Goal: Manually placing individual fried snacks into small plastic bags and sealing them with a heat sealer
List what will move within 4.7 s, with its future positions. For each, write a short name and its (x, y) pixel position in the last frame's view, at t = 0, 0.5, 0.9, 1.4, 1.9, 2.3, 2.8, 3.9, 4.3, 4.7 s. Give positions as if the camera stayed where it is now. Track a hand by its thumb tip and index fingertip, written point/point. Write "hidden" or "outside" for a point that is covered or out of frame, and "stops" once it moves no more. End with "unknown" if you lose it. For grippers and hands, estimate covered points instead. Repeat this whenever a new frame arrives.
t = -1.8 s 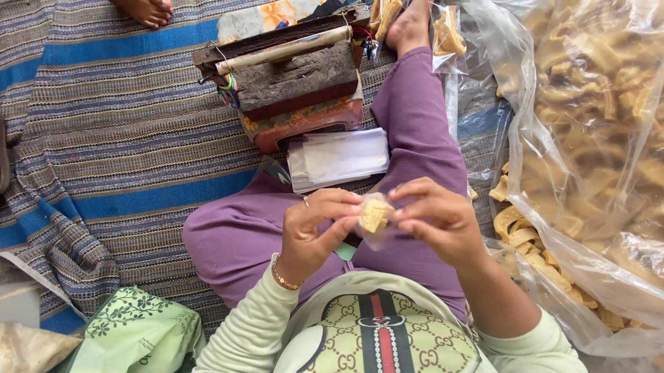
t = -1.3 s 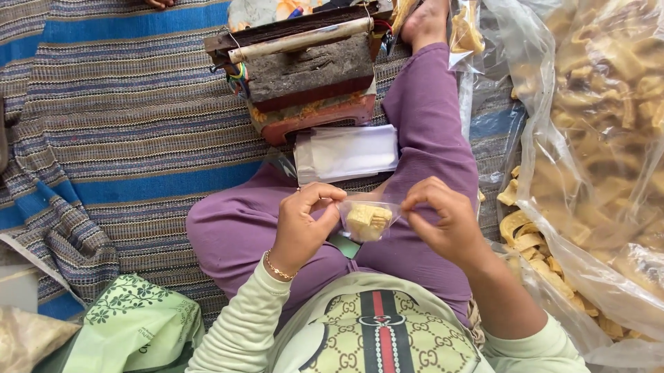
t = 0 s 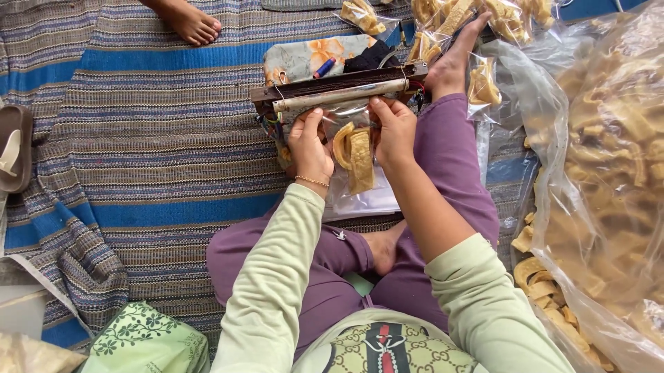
small clear bag of fried snacks: (355, 154) (366, 221) (362, 262) (356, 286) (399, 257) hidden hidden hidden hidden hidden
left hand: (316, 110)/(315, 111) (359, 194)/(361, 193) (318, 250)/(322, 239) (316, 293)/(337, 237) (190, 139)/(223, 139) (273, 170)/(278, 171) (231, 162)/(237, 162) (345, 187)/(333, 177) (358, 212)/(346, 188) (356, 207)/(356, 189)
right hand: (376, 99)/(376, 100) (369, 188)/(364, 187) (377, 279)/(373, 247) (363, 308)/(359, 279) (412, 262)/(397, 242) (484, 204)/(471, 171) (465, 228)/(460, 200) (519, 269)/(539, 269) (501, 281)/(532, 261) (505, 277)/(530, 252)

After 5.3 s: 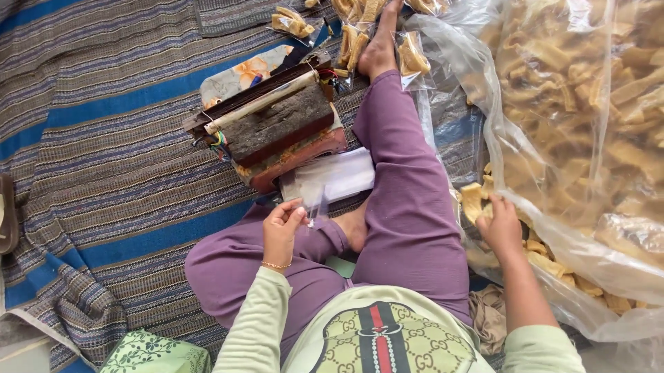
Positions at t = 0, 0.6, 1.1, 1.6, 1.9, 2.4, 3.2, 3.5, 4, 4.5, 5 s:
small clear plastic bag: (314, 202) (412, 267) (400, 252) (346, 246) (355, 241) (358, 246) (354, 237) (354, 237) (356, 230) (348, 221) (358, 231)
curled fried snack pieces: (472, 201) (466, 190) (463, 195) (462, 186) (381, 230) (372, 233) (358, 223) (356, 217) (363, 222) (367, 229) (363, 218)
left hand: (303, 211)/(300, 198) (391, 258)/(378, 212) (362, 232)/(361, 215) (320, 226)/(318, 214) (345, 229)/(355, 224) (355, 241)/(362, 218) (340, 226)/(349, 207) (340, 224)/(347, 202) (344, 234)/(355, 202) (335, 239)/(342, 202) (351, 241)/(359, 210)
right hand: (481, 220)/(491, 196) (467, 197)/(477, 179) (464, 211)/(474, 180) (457, 208)/(475, 159) (399, 256)/(381, 197) (398, 252)/(360, 206) (376, 238)/(363, 222) (367, 241)/(358, 215) (365, 234)/(361, 222) (381, 211)/(377, 203) (349, 227)/(346, 204)

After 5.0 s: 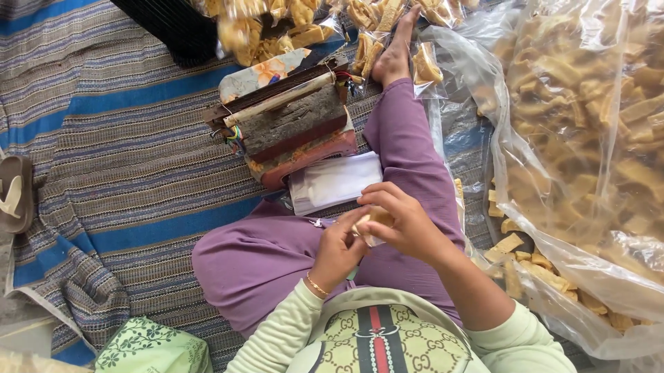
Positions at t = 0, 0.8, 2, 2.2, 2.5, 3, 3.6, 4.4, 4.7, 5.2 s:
small clear plastic bag: (368, 232) (355, 233) (354, 256) (352, 257) (352, 254) (356, 267) (366, 255) (373, 255) (358, 265) (364, 275)
curled fried snack pieces: (373, 220) (359, 226) (356, 253) (354, 254) (353, 250) (355, 266) (366, 250) (374, 249) (356, 260) (361, 274)
left hand: (360, 242)/(370, 211) (348, 240)/(356, 202) (357, 282)/(360, 242) (357, 278)/(362, 254) (355, 274)/(359, 251) (360, 285)/(367, 268) (356, 301)/(368, 267) (367, 295)/(374, 271) (361, 245)/(365, 260) (370, 281)/(388, 254)
right hand: (361, 227)/(359, 204) (362, 233)/(350, 215) (364, 231)/(363, 230) (364, 230)/(364, 229) (364, 232)/(367, 230) (365, 245)/(371, 240) (385, 233)/(378, 225) (391, 226)/(386, 220) (368, 251)/(363, 235) (375, 249)/(374, 252)

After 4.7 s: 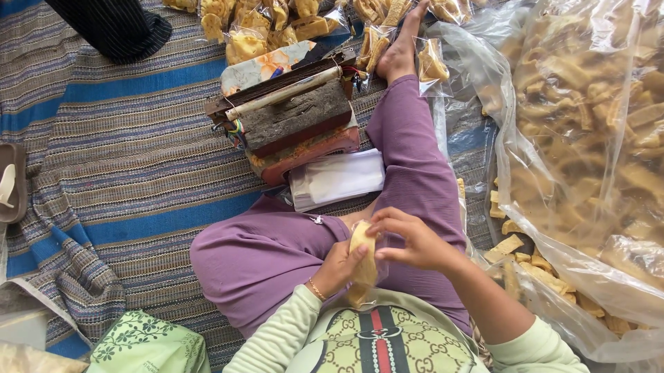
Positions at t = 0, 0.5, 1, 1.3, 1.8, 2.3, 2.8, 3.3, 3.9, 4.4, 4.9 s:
small clear plastic bag: (364, 264) (370, 274) (366, 232) (379, 241) (362, 231) (367, 199) (386, 239) (377, 260) (373, 261) (366, 259) (359, 264)
curled fried snack pieces: (362, 259) (367, 273) (363, 243) (376, 250) (365, 243) (370, 205) (384, 252) (376, 267) (372, 266) (361, 267) (356, 271)
flat fried snack strip: hidden hidden hidden (504, 194) (501, 173) (471, 131) (394, 209) (379, 236) (377, 256) (378, 256) (373, 263)
left hand: (368, 244)/(370, 259) (376, 280)/(394, 254) (362, 227)/(364, 198) (369, 239)/(378, 211) (354, 239)/(351, 202) (370, 227)/(358, 172) (381, 254)/(385, 211) (370, 238)/(382, 233) (352, 234)/(353, 202) (380, 263)/(382, 225) (372, 261)/(376, 219)
right hand: (375, 250)/(370, 234) (382, 248)/(381, 251) (532, 188)/(537, 175) (513, 192)/(518, 184) (504, 186)/(509, 174) (482, 151)/(482, 130) (417, 208)/(396, 203) (380, 243)/(373, 238) (373, 240)/(373, 241) (375, 232)/(385, 234) (369, 242)/(373, 239)

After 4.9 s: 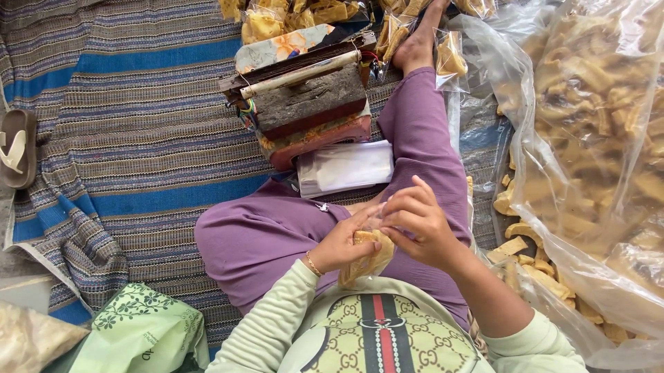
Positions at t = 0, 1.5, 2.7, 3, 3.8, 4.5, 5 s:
small clear plastic bag: (367, 251) (360, 218) (353, 204) (347, 193) (322, 135) (330, 162) (324, 125)
curled fried snack pieces: (363, 257) (356, 222) (351, 203) (347, 193) (325, 136) (328, 165) (327, 128)
flat fried snack strip: (381, 251) (372, 214) hidden hidden hidden hidden hidden
left hand: (380, 249)/(387, 207) (364, 227)/(362, 182) (325, 205)/(328, 199) (319, 178)/(320, 179) (298, 124)/(296, 121) (302, 159)/(306, 148) (292, 100)/(294, 103)
right hand: (379, 229)/(384, 226) (381, 187)/(378, 176) (384, 209)/(384, 207) (369, 179)/(366, 177) (346, 111)/(350, 103) (363, 154)/(359, 152) (340, 82)/(336, 77)

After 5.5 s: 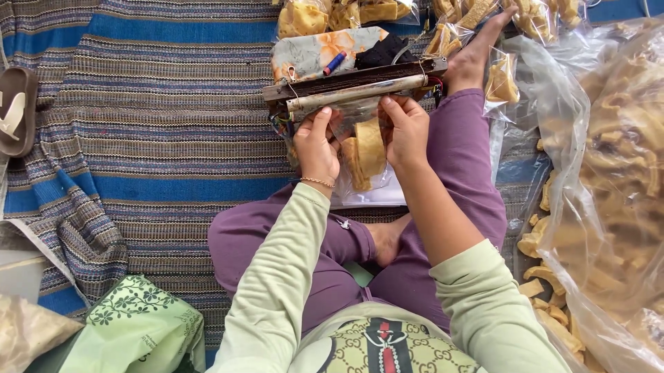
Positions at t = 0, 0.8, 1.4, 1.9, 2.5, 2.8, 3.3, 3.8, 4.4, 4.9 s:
small clear plastic bag: (362, 148) (366, 250) (346, 272) (350, 274) hidden hidden hidden hidden hidden hidden
curled fried snack pieces: (364, 152) (366, 253) (341, 287) (352, 278) hidden hidden hidden hidden hidden hidden
small clear plastic bag: hidden hidden hidden hidden hidden hidden hidden (375, 199) (360, 260) (438, 312)
left hand: (325, 110)/(326, 111) (352, 227)/(353, 228) (348, 282)/(335, 233) (328, 287)/(330, 251) (361, 212)/(355, 196) (361, 218)/(355, 188) (358, 212)/(350, 188) (349, 214)/(350, 199) (359, 249)/(360, 234) (410, 300)/(406, 250)
right hand: (386, 98)/(388, 99) (383, 226)/(376, 223) (344, 313)/(342, 268) (358, 294)/(351, 279) (542, 222)/(542, 210) (528, 262)/(533, 255) (525, 271)/(554, 271) (503, 275)/(540, 263) (498, 289)/(530, 282) (497, 300)/(529, 276)

